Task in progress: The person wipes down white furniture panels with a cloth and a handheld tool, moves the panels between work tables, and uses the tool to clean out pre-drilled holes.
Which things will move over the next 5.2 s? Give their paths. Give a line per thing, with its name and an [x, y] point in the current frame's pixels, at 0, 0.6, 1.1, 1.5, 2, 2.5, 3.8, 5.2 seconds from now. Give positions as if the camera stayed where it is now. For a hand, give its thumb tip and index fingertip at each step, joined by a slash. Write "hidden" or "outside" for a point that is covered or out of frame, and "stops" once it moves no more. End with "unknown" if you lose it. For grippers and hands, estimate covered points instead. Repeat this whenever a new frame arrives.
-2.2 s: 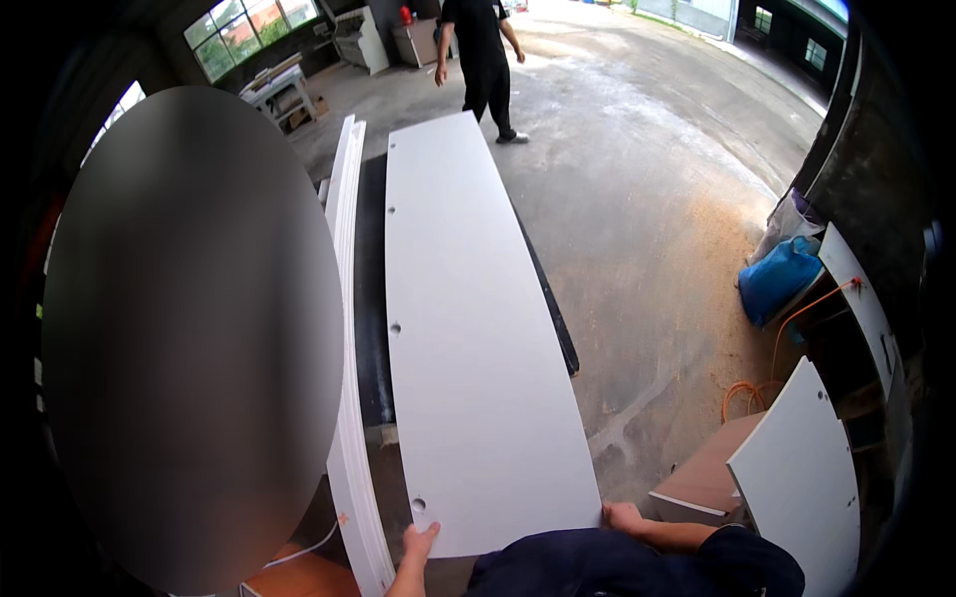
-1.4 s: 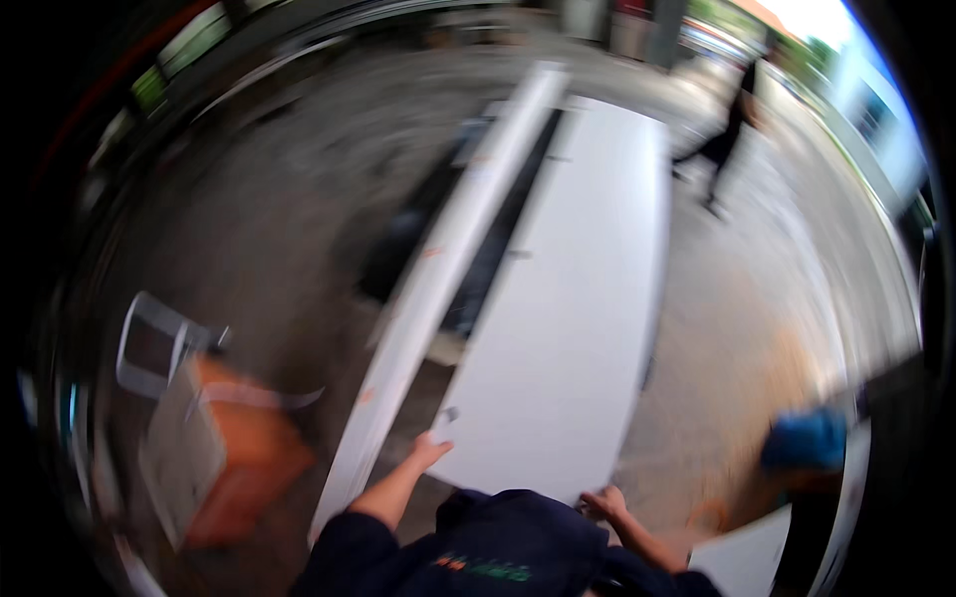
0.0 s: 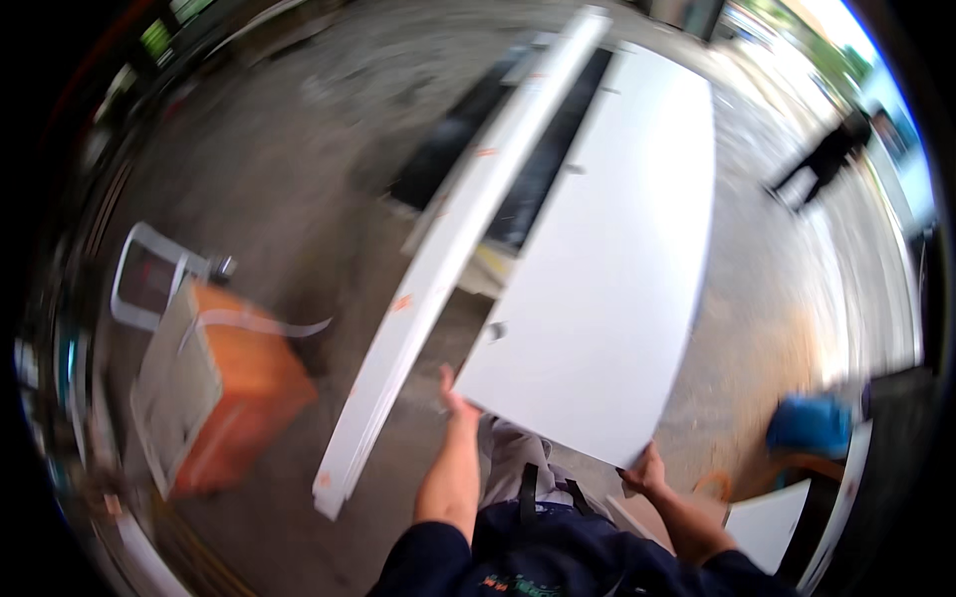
long white panel with hinge holes: [627, 209] [675, 199] [673, 224] outside stops
crumpled white cloth: hidden hidden hidden [542, 561] outside outside outside outside
left hand: [446, 363]/[482, 355] [439, 344]/[455, 350] [455, 341]/[439, 345] [548, 401]/[563, 368] outside outside outside outside
right hand: [622, 461]/[639, 440] [603, 466]/[616, 456] [594, 460]/[608, 453] [560, 548]/[574, 546] outside outside outside unknown

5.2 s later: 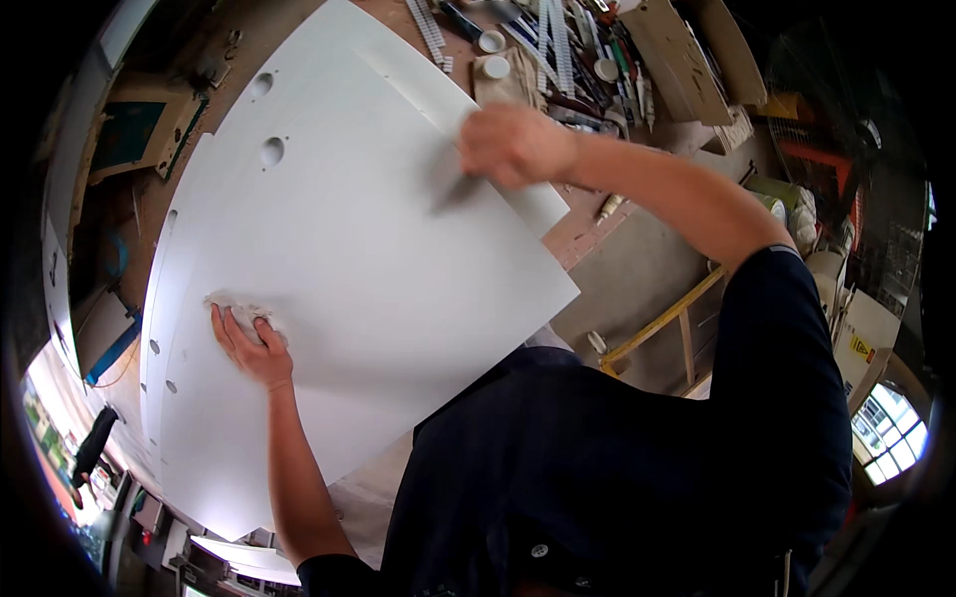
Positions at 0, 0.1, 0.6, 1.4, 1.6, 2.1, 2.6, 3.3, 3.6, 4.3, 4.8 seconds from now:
crumpled white cloth: [246, 316] [244, 317] [239, 307] [257, 314] [238, 390] [231, 444] [229, 439] [234, 496] [233, 494] [224, 513] [223, 524]
flat metal scraper blade: [454, 191] [518, 261] [565, 296] [352, 46] [275, 142] [229, 218] [217, 248] [186, 307] [173, 354] [161, 411] [160, 430]
left hand: [254, 319]/[226, 306] [251, 320]/[223, 307] [247, 310]/[218, 299] [275, 321]/[254, 306] [251, 390]/[231, 381] [237, 444]/[221, 441] [239, 441]/[223, 438] [241, 499]/[230, 497] [239, 495]/[229, 494] [227, 513]/[219, 512] [226, 519]/[217, 519]
right hand: [486, 170]/[471, 162] [556, 244]/[535, 238] [599, 302]/[587, 296] [368, 52]/[373, 54] [292, 130]/[299, 129] [247, 220]/[249, 221] [228, 248]/[230, 250] [197, 316]/[199, 314] [178, 358]/[181, 356] [163, 413]/[166, 411] [164, 434]/[167, 431]

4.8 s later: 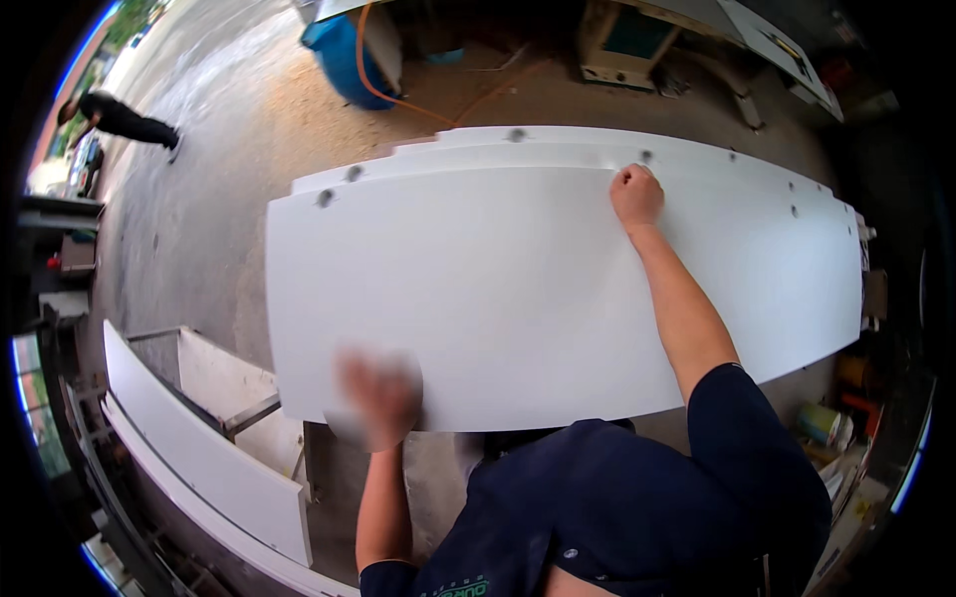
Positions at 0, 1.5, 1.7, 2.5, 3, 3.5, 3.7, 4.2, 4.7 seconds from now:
crumpled white cloth: [370, 382] [287, 415] [288, 421] [293, 424] [301, 447] [301, 444] [284, 443] [267, 401] [481, 375]
flat metal scraper blade: [611, 166] [307, 195] [307, 194] hidden hidden [476, 387] [329, 392] [382, 394] [644, 372]
left hand: [394, 378]/[375, 360] [284, 418]/[284, 407] [285, 424]/[286, 414] [288, 425]/[290, 416] [295, 446]/[293, 435] [295, 444]/[297, 433] [277, 443]/[274, 427] [263, 405]/[262, 384] [489, 399]/[485, 360]
right hand: [624, 174]/[624, 180] [304, 199]/[310, 200] [306, 195]/[311, 196] [318, 409]/[315, 407] [326, 433]/[321, 435] [474, 398]/[474, 405] [337, 409]/[340, 415] [387, 407]/[389, 412] [644, 387]/[643, 391]

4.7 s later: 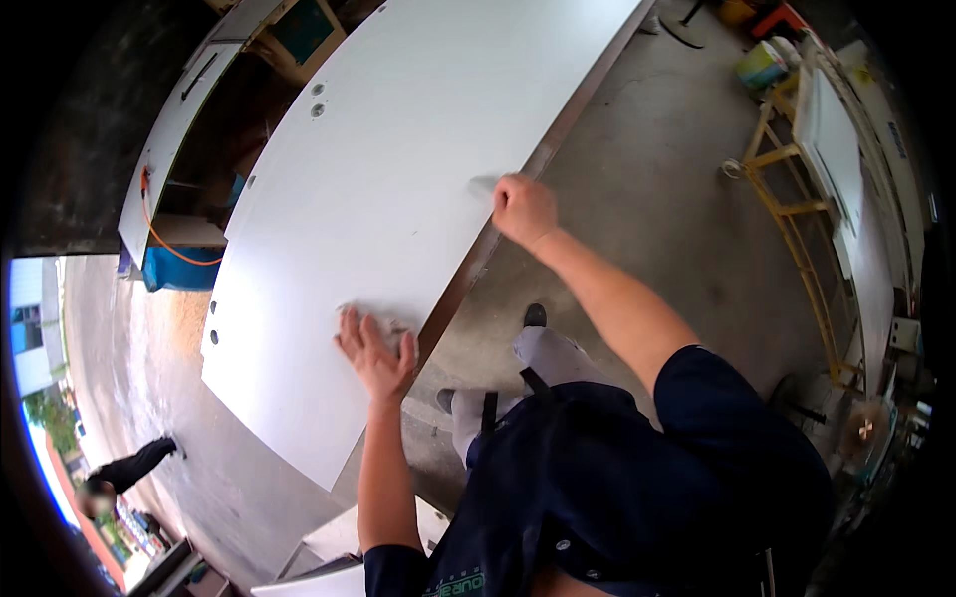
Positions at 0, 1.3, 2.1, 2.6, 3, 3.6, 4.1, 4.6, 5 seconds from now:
crumpled white cloth: [379, 327] outside outside outside outside outside outside outside outside
flat metal scraper blade: [485, 184] outside outside stops
left hand: [407, 335]/[370, 316] outside outside outside outside outside outside outside outside
right hand: [500, 191]/[502, 194] outside outside outside outside outside outside outside outside

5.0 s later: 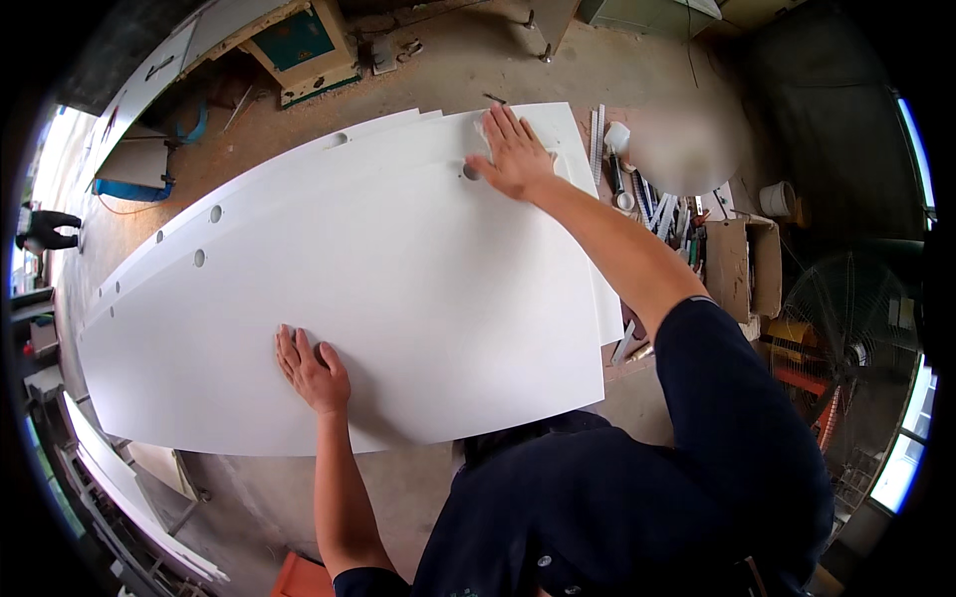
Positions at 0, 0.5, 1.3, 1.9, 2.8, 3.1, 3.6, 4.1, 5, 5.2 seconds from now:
crumpled white cloth: [508, 145] [531, 238] [571, 267] [477, 196] [346, 179] [318, 177] [354, 275] [416, 402] [613, 379] [369, 381]
left hand: [317, 351]/[296, 336] [316, 351]/[296, 336] [320, 347]/[299, 333] [276, 373]/[260, 357] [210, 377]/[197, 368] [209, 376]/[196, 367] [214, 377]/[200, 368] [213, 380]/[199, 363] [195, 373]/[183, 356] [213, 356]/[198, 334]
right hand: [466, 184]/[483, 131] [506, 253]/[522, 191] [553, 337]/[575, 282] [440, 179]/[441, 136] [293, 177]/[286, 153] [299, 165]/[300, 146] [371, 191]/[360, 159] [409, 379]/[419, 350] [607, 370]/[634, 363] [412, 354]/[439, 330]

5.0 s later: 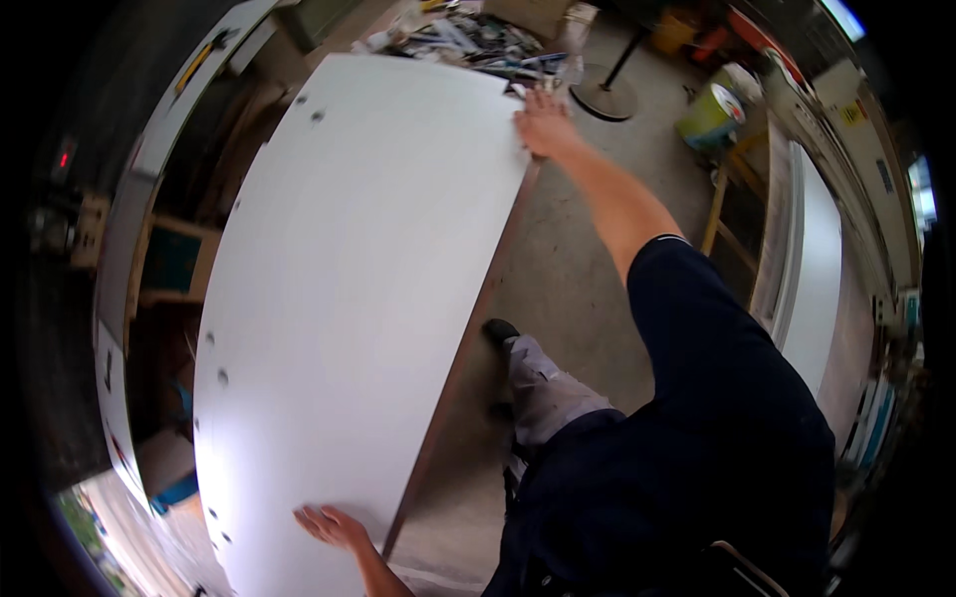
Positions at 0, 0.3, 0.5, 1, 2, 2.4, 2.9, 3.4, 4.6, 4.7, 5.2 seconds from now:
crumpled white cloth: [532, 116] [404, 318] [481, 190] [299, 505] [258, 325] [336, 585] [367, 575] [441, 366] [252, 579] [248, 583] [254, 590]
left hand: [322, 508]/[304, 508] [319, 478]/[293, 474] [325, 474]/[292, 467] [330, 545]/[311, 538] [337, 590]/[327, 596] outside outside outside outside outside outside
right hand: [517, 115]/[526, 94] [399, 257]/[395, 225] [467, 192]/[477, 155] [296, 523]/[264, 499] [237, 335]/[221, 316] [345, 591]/[315, 581] [373, 583]/[339, 567] [391, 361]/[401, 317] unknown

